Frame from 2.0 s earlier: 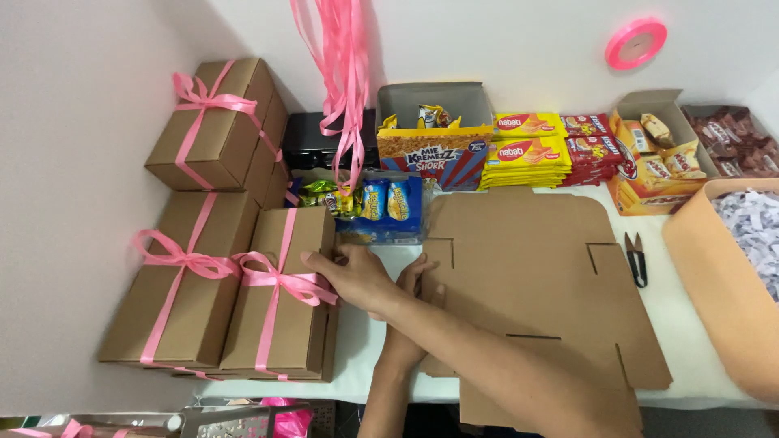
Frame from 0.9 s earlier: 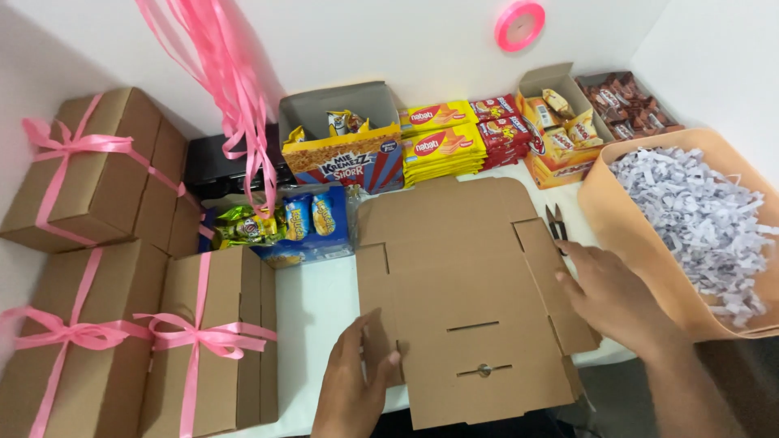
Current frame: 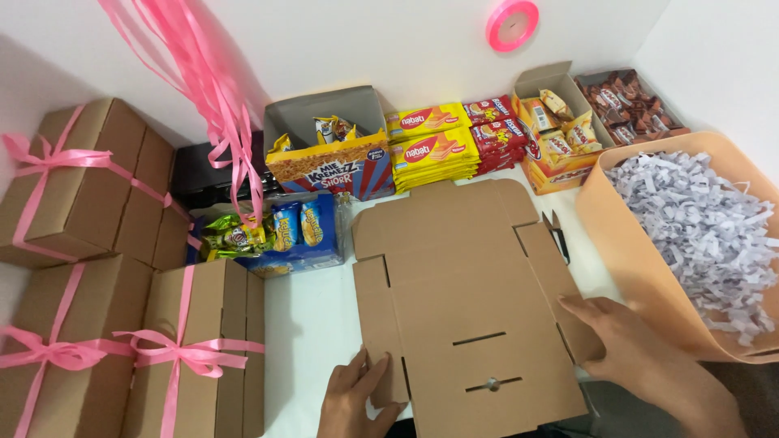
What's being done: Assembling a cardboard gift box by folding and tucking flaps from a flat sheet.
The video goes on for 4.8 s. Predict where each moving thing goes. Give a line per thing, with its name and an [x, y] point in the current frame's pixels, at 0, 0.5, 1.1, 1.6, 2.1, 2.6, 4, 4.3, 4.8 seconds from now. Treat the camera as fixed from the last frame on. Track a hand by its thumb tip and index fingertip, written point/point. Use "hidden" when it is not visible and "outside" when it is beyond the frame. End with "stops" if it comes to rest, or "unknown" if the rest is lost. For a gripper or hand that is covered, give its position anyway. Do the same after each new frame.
flat die-cut cardboard box sheet: [470, 307] [468, 306] [467, 306] [468, 305] [468, 304] [467, 303] [475, 316] [478, 326] [477, 336]
left hand: [399, 405]/[384, 356] [398, 406]/[381, 363] [409, 388]/[372, 332] [465, 340]/[427, 302] [459, 338]/[427, 300] [459, 339]/[427, 301] [456, 315]/[435, 278] [456, 314]/[433, 279] [444, 318]/[446, 307]
right hand: [587, 367]/[559, 300] [596, 362]/[557, 302] [482, 231]/[495, 212] [449, 188]/[465, 190] [450, 187]/[464, 190] [438, 197]/[472, 178] [472, 206]/[457, 198] [509, 262]/[464, 249] [518, 318]/[471, 289]

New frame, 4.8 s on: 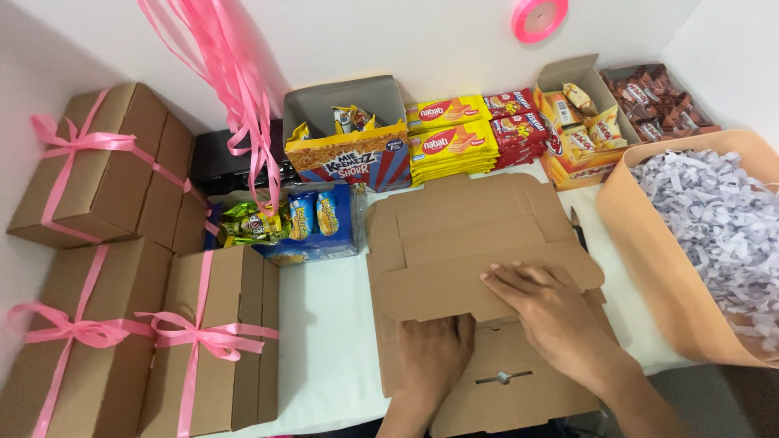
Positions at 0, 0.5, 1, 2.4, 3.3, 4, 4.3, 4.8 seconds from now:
flat die-cut cardboard box sheet: [491, 326] [490, 317] [487, 314] [483, 293] [485, 267] [483, 264] [487, 267] [487, 270]
left hand: [458, 307]/[460, 296] [471, 362]/[463, 326] [448, 315]/[404, 275] [447, 309]/[400, 272] [410, 274]/[405, 270] [405, 282]/[406, 269] [411, 278]/[406, 268] [419, 298]/[402, 268]
right hand: [532, 310]/[485, 279] [531, 314]/[484, 282] [531, 325]/[483, 286] [464, 258]/[478, 218] [407, 262]/[412, 224] [496, 241]/[516, 208] [419, 264]/[422, 226] [413, 265]/[411, 228]

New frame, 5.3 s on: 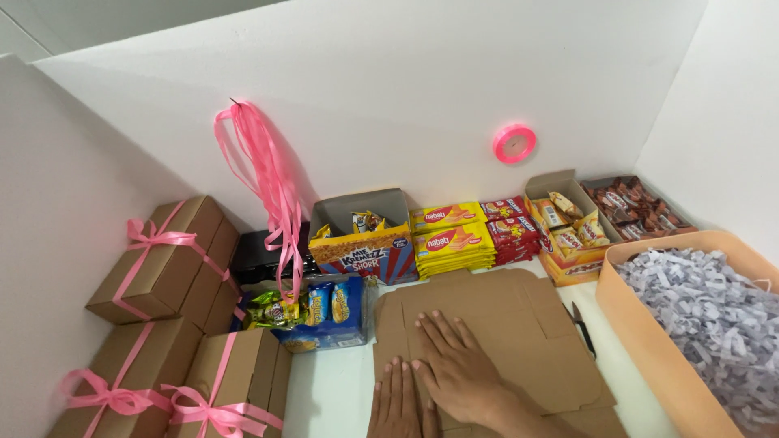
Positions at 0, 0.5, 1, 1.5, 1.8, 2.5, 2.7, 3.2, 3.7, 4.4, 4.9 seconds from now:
left hand: [427, 400]/[406, 365] [430, 401]/[407, 366] [432, 402]/[405, 365] [431, 399]/[408, 366] [431, 402]/[404, 367] [432, 402]/[404, 366] [429, 404]/[403, 368] [431, 404]/[405, 367] [433, 404]/[406, 366] [447, 391]/[420, 360] outside/[431, 360]
right hand: [415, 361]/[416, 323] [417, 362]/[420, 322] [498, 337]/[516, 302] [406, 366]/[407, 328] [427, 368]/[425, 327] [432, 374]/[439, 332] [398, 395]/[397, 354] [521, 360]/[534, 319] [411, 386]/[408, 349] [525, 360]/[533, 317] [541, 421]/[534, 347]

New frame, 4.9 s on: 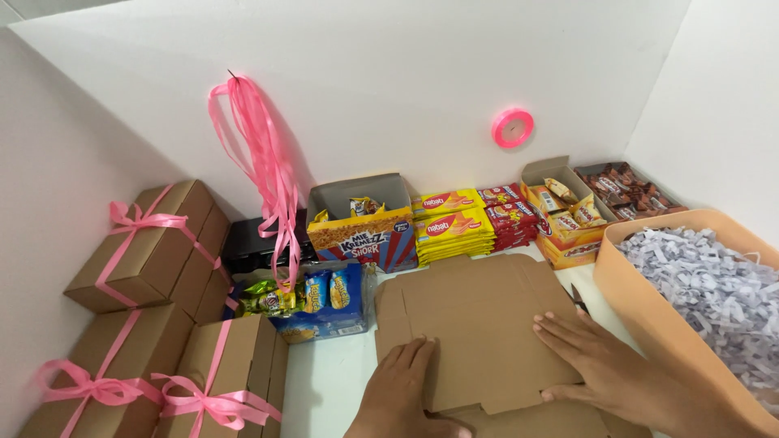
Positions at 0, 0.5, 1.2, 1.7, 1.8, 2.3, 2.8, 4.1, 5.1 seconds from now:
left hand: [466, 437]/[433, 341] [426, 323]/[404, 353] [426, 317]/[383, 307] [408, 314]/[389, 300] stops
right hand: [544, 399]/[534, 326] [517, 314]/[568, 306] [509, 300]/[536, 253] [508, 303]/[521, 280] [494, 304]/[509, 280] [410, 318]/[414, 292] [513, 295]/[531, 275] [491, 297]/[503, 278] [519, 304]/[533, 281]

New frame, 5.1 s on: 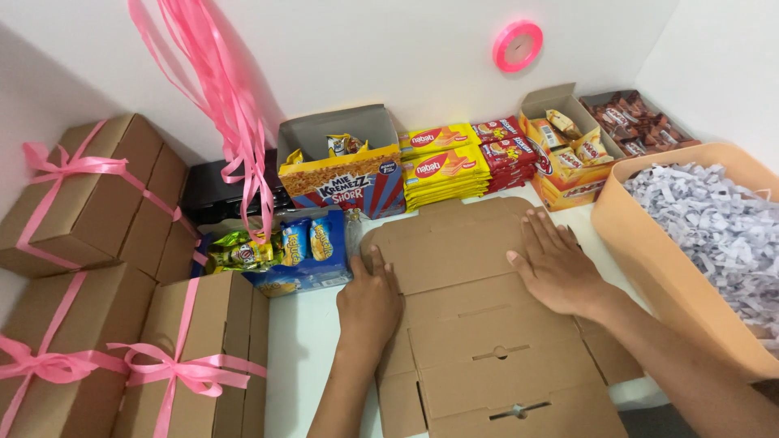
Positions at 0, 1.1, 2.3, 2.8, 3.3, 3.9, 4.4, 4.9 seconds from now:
left hand: [388, 267]/[373, 249] [386, 267]/[370, 247] [486, 242]/[488, 217] [501, 253]/[494, 227] stops
right hand: [512, 249]/[526, 224] [476, 254]/[484, 230] [502, 253]/[515, 210] [485, 274]/[502, 234] [499, 271]/[512, 244] [509, 279]/[520, 249] [515, 295]/[518, 251] [504, 250]/[507, 230]

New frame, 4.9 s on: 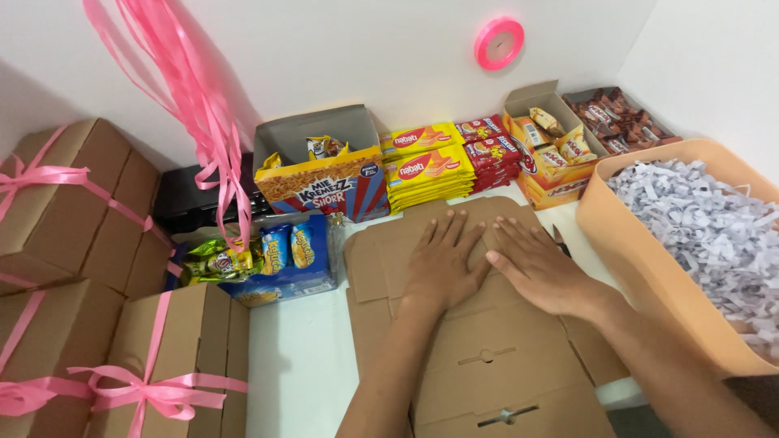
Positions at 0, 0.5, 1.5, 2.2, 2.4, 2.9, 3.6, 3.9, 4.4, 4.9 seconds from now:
right hand: [491, 251]/[494, 230] [507, 272]/[505, 247] [494, 245]/[490, 223] [495, 245]/[489, 220] [517, 278]/[503, 248] [505, 245]/[491, 219] [504, 250]/[490, 227] [515, 254]/[498, 233] [504, 251]/[496, 229] [517, 283]/[505, 257]

